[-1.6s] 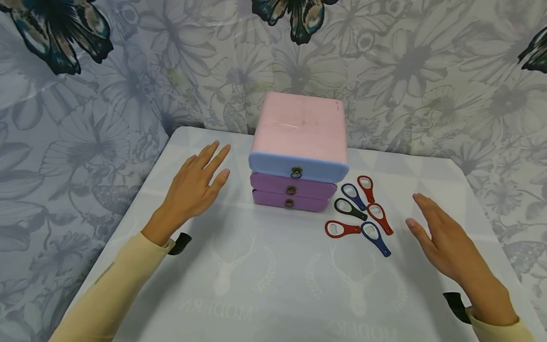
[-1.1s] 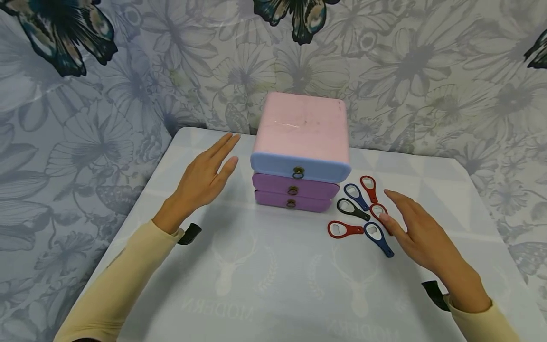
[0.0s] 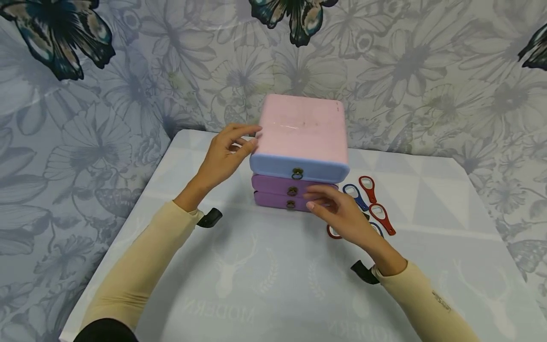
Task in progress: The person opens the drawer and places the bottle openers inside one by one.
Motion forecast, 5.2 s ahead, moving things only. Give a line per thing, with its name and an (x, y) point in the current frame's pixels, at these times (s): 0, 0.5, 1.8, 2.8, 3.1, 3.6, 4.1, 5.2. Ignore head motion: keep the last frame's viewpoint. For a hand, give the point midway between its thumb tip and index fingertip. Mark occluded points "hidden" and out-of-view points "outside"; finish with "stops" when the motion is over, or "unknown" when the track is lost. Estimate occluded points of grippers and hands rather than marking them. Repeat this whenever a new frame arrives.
light blue plastic drawer: (298, 169) (298, 169) (299, 169) (298, 178) (297, 183) (296, 189) (296, 192) (296, 196)
right hand: (308, 199) (296, 191) (290, 185) (289, 199) (288, 206) (286, 217) (285, 226) (284, 237)

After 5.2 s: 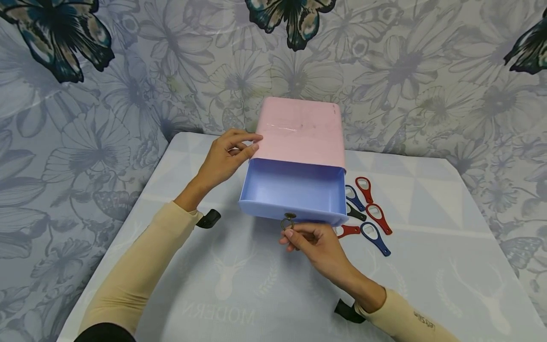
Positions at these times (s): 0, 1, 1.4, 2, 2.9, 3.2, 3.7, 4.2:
right hand: (283, 237) (313, 243) (341, 232) (369, 230) (376, 238) (376, 238) stops

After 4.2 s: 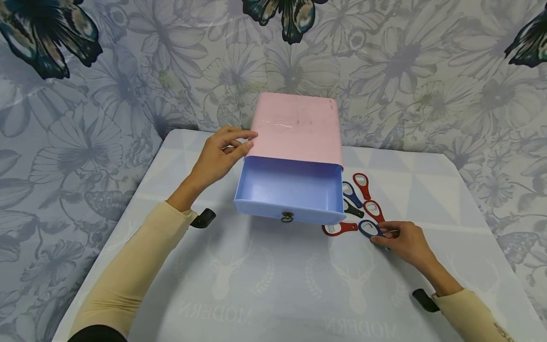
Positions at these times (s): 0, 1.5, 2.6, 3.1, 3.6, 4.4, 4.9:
blue bottle opener: (374, 232) (373, 203) (356, 182) (342, 180) (315, 184) (274, 185) (270, 187)
right hand: (378, 236) (377, 208) (359, 186) (345, 184) (316, 187) (272, 188) (268, 188)

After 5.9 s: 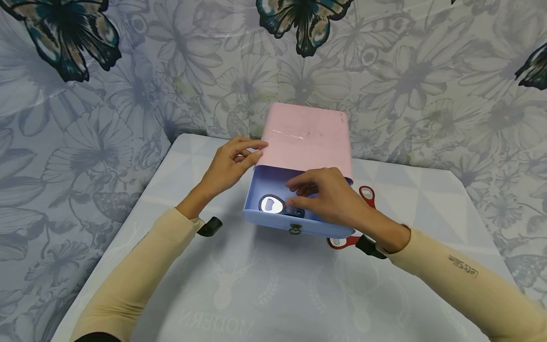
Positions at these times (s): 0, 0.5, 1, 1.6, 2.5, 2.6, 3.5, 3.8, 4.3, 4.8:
right hand: (286, 198) (307, 193) (337, 185) (359, 188) (360, 214) (359, 218) (350, 239) stops

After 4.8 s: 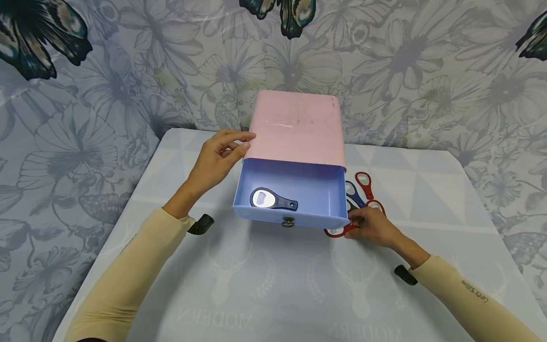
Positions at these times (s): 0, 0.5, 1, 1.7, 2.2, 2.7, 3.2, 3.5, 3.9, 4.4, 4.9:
red bottle opener: (342, 230) (346, 226) (356, 206) (367, 183) (372, 174) (367, 174) (347, 178) (334, 179) (317, 187) (309, 187) (308, 190)
right hand: (345, 231) (347, 228) (355, 210) (371, 186) (378, 179) (372, 178) (352, 182) (341, 183) (322, 191) (313, 192) (312, 193)

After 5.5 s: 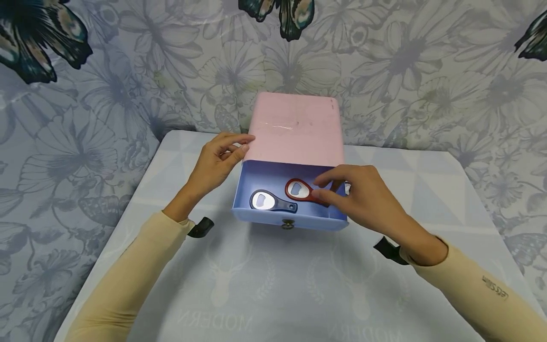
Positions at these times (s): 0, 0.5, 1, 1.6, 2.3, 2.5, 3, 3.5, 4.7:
light blue plastic drawer: (291, 201) (291, 201) (291, 201) (291, 201) (291, 201) (290, 201) (290, 200) (292, 198) (294, 177)
right hand: (315, 192) (319, 222) (301, 253) (286, 258) (285, 238) (284, 236) (283, 236) (289, 229) (293, 192)

